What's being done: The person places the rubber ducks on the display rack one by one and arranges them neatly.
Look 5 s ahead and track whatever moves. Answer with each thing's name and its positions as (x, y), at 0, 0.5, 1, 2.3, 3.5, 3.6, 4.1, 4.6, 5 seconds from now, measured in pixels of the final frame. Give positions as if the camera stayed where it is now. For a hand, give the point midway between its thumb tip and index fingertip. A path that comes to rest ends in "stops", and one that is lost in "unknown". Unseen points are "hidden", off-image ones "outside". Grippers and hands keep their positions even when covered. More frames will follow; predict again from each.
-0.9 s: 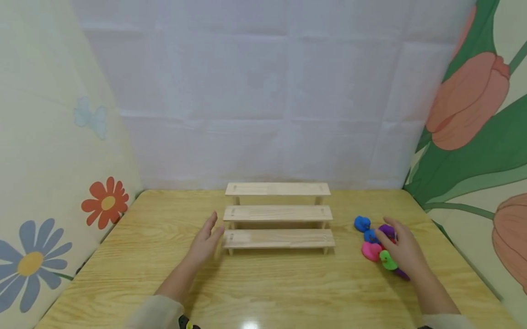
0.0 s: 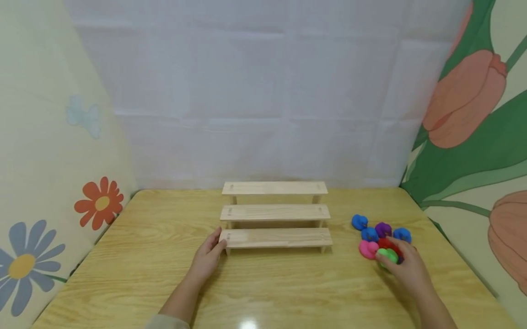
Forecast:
green rubber duck: (387, 257) (388, 257) (388, 256) (390, 245) (337, 211) (333, 209) (315, 199) (291, 191) (278, 186)
right hand: (361, 244) (361, 251) (361, 251) (366, 240) (316, 207) (313, 206) (296, 196) (273, 189) (260, 185)

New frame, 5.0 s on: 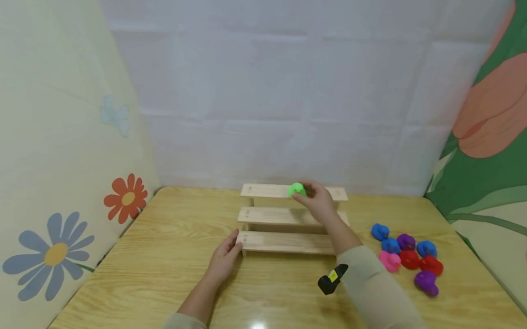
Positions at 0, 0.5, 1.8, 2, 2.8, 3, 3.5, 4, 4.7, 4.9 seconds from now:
green rubber duck: (296, 190) (282, 188) (264, 187) stops
right hand: (278, 188) (261, 185) (244, 184) (243, 184) (245, 182) (249, 183) (262, 188) (278, 194) (309, 206) (319, 210)

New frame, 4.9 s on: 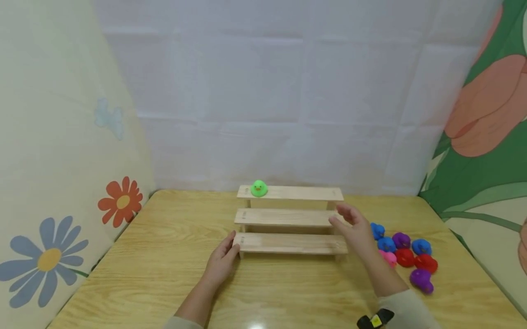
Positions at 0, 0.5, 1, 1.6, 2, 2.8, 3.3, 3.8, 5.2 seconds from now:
right hand: (316, 210) (340, 221) (362, 231) (394, 240) (406, 242) (405, 248) (405, 249) (406, 249) (409, 250)

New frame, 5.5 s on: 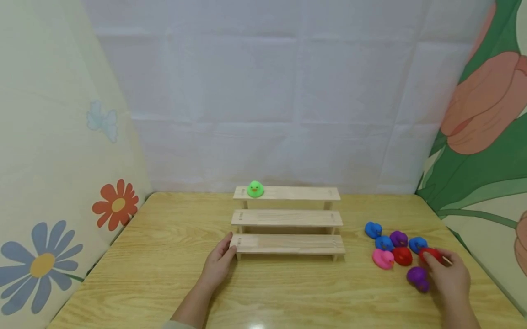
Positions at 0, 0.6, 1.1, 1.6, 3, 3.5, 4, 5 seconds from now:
red rubber duck: (431, 256) (420, 243) (396, 230) (369, 217) (314, 192) (301, 191) (292, 190) (290, 190)
right hand: (412, 247) (399, 236) (379, 225) (352, 211) (297, 190) (283, 187) (275, 186) (273, 185)

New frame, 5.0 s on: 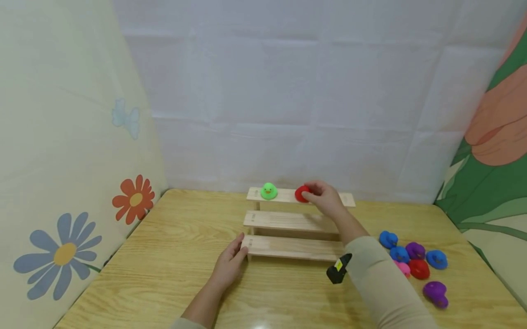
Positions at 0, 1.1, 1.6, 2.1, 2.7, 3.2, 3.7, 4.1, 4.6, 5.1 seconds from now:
right hand: (286, 188) (304, 194) (321, 202) (345, 215) (380, 237) (404, 257) (413, 272) (415, 274) (414, 277) (411, 279)

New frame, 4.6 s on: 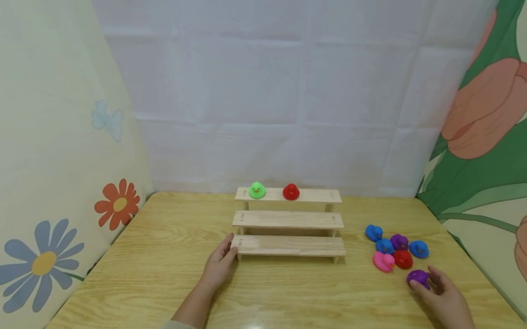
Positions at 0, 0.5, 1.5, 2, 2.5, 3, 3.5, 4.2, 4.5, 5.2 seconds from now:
purple rubber duck: (418, 280) (419, 280) (409, 270) (407, 261) (385, 246) (363, 227) (349, 210) (329, 194) (324, 193) (322, 192)
right hand: (399, 268) (397, 271) (385, 262) (380, 255) (362, 242) (344, 223) (329, 207) (311, 193) (306, 192) (304, 192)

